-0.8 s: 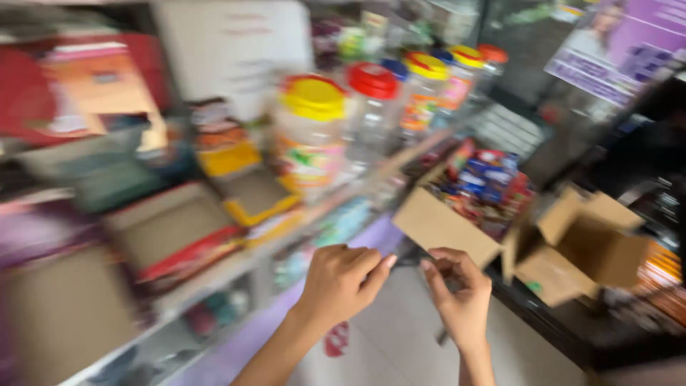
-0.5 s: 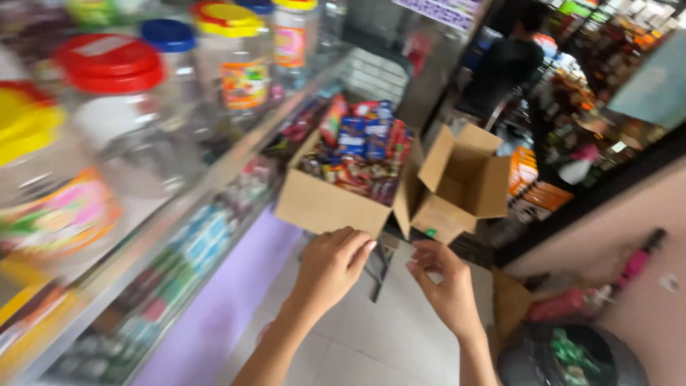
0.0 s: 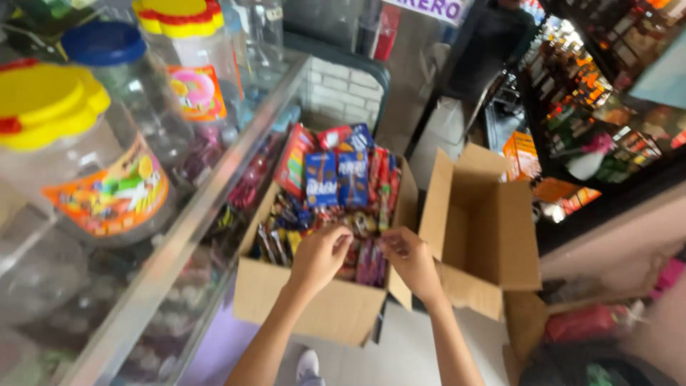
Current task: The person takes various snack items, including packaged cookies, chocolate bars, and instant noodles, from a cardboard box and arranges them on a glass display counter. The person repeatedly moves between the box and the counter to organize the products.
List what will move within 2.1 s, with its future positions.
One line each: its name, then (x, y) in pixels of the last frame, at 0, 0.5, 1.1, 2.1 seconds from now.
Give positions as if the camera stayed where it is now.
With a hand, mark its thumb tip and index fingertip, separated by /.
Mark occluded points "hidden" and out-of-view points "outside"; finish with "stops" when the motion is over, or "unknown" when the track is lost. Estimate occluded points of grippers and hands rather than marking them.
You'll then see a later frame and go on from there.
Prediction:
blue Pepero box: (320, 179) (320, 185) (311, 178) (309, 172)
blue Pepero box: (353, 179) (352, 183) (359, 165) (339, 177)
left hand: (350, 237)/(348, 234) (320, 209)/(320, 211) (310, 192)/(298, 187) (294, 169)/(289, 167)
right hand: (384, 244)/(385, 235) (358, 204)/(363, 191) (365, 173)/(374, 164) (343, 157)/(326, 144)

